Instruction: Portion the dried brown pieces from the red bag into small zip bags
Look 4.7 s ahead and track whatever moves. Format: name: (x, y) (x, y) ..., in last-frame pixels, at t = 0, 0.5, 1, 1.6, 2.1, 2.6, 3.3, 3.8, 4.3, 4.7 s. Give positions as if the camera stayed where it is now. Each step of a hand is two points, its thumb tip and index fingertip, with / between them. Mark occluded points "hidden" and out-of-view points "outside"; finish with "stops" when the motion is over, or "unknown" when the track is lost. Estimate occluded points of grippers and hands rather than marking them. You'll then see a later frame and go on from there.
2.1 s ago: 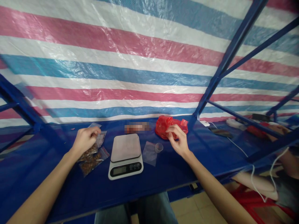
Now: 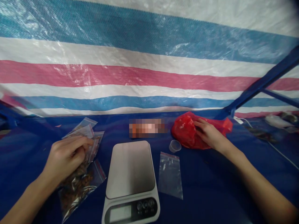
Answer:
red plastic bag: (192, 131) (192, 132) (193, 134) (193, 136) (196, 137) (197, 138) (193, 139) (193, 139) (197, 142) (200, 145)
right hand: (193, 128)/(187, 126) (193, 130)/(184, 128) (191, 128)/(182, 126) (189, 134)/(181, 133) (196, 133)/(201, 141) (194, 143)/(186, 140) (188, 136)/(179, 137) (185, 140)/(175, 134) unknown

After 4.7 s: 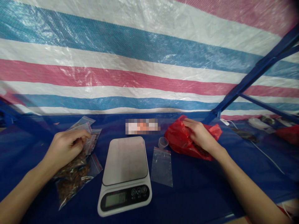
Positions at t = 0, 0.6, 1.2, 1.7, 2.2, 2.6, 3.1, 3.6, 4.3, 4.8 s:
right hand: (184, 128)/(178, 131) (169, 142)/(161, 143) (203, 133)/(198, 139) (195, 149)/(182, 141) (196, 135)/(190, 138) (179, 135)/(174, 135) (163, 141)/(157, 143) (165, 140)/(160, 137) (150, 144)/(147, 140) (158, 134)/(153, 135)

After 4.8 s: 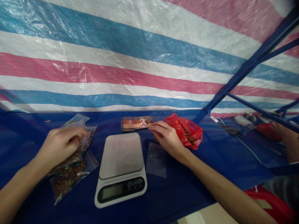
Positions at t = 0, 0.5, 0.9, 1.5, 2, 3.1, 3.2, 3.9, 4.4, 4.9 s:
right hand: (153, 130)/(149, 131) (162, 129)/(159, 130) (166, 127)/(164, 125) (169, 125)/(169, 122) (188, 132)/(188, 128) (160, 136)/(164, 134) (160, 136)/(165, 135) (162, 137)/(168, 135) (162, 138)/(169, 135) (176, 132)/(178, 130)

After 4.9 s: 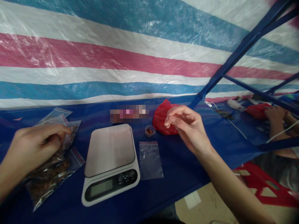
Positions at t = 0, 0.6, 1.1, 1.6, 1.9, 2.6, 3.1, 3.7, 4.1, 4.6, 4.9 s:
red plastic bag: (168, 118) (173, 120) (175, 119) (181, 117) (181, 117) (181, 117) (181, 117) (177, 120) (180, 119) (199, 118) (199, 118)
right hand: (169, 120)/(172, 118) (185, 126)/(177, 122) (183, 120)/(175, 121) (163, 118)/(158, 120) (151, 129)/(147, 137) (143, 137)/(143, 135) (151, 128)/(151, 128) (191, 125)/(182, 124) (189, 127)/(179, 122) (188, 112)/(182, 117) (157, 130)/(152, 137)

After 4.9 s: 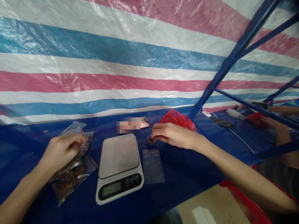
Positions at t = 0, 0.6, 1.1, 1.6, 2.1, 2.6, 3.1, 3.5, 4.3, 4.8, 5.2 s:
right hand: (156, 138)/(153, 143) (176, 128)/(173, 133) (179, 129)/(170, 124) (181, 120)/(176, 123) (150, 136)/(148, 137) (153, 136)/(151, 136) (152, 127)/(150, 127) (152, 126)/(152, 128) (150, 135)/(146, 136) (153, 125)/(151, 125) (151, 124)/(149, 125)

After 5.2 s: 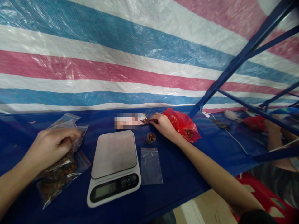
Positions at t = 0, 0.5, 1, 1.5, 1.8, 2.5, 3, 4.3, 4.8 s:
small clear plastic cup: (151, 138) (151, 138) (151, 138) (151, 138) (151, 138) (151, 138) (150, 136) (133, 143) hidden
small clear zip bag: (151, 166) (151, 166) (151, 166) (151, 166) (151, 166) (151, 166) (151, 166) (121, 148) (118, 156)
left hand: (70, 138)/(80, 139) (68, 137)/(78, 138) (67, 137)/(77, 140) (65, 137)/(76, 139) (66, 136)/(76, 137) (65, 140)/(78, 138) (66, 140)/(78, 138) (135, 144)/(148, 133) (111, 147)/(125, 142)
right hand: (150, 121)/(149, 122) (151, 134)/(151, 133) (147, 145)/(144, 142) (148, 137)/(148, 138) (154, 137)/(152, 137) (147, 191)/(144, 195) (148, 139)/(144, 126) (142, 145)/(133, 152) (121, 166)/(97, 168)

